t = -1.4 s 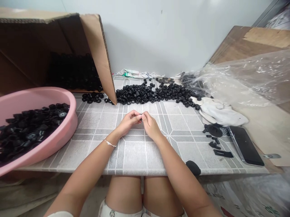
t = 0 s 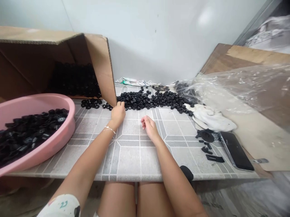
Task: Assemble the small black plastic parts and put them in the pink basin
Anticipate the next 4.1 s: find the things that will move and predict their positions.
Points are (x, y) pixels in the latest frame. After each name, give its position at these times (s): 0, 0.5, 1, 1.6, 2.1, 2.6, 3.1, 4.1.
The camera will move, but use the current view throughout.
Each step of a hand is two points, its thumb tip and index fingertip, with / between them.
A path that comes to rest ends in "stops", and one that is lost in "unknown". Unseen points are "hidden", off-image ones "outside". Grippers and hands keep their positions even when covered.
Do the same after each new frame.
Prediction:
black plastic ring housing: hidden hidden (139, 120) (140, 125) (142, 127) (143, 127) (143, 125) (141, 123)
left hand: (123, 109)/(124, 106) (128, 113)/(132, 111) (139, 123)/(139, 118) (140, 124)/(139, 122) (143, 125)/(142, 125) (143, 125)/(141, 126) (141, 122)/(141, 127) (143, 125)/(144, 123)
right hand: (145, 116)/(142, 123) (175, 109)/(172, 106) unknown

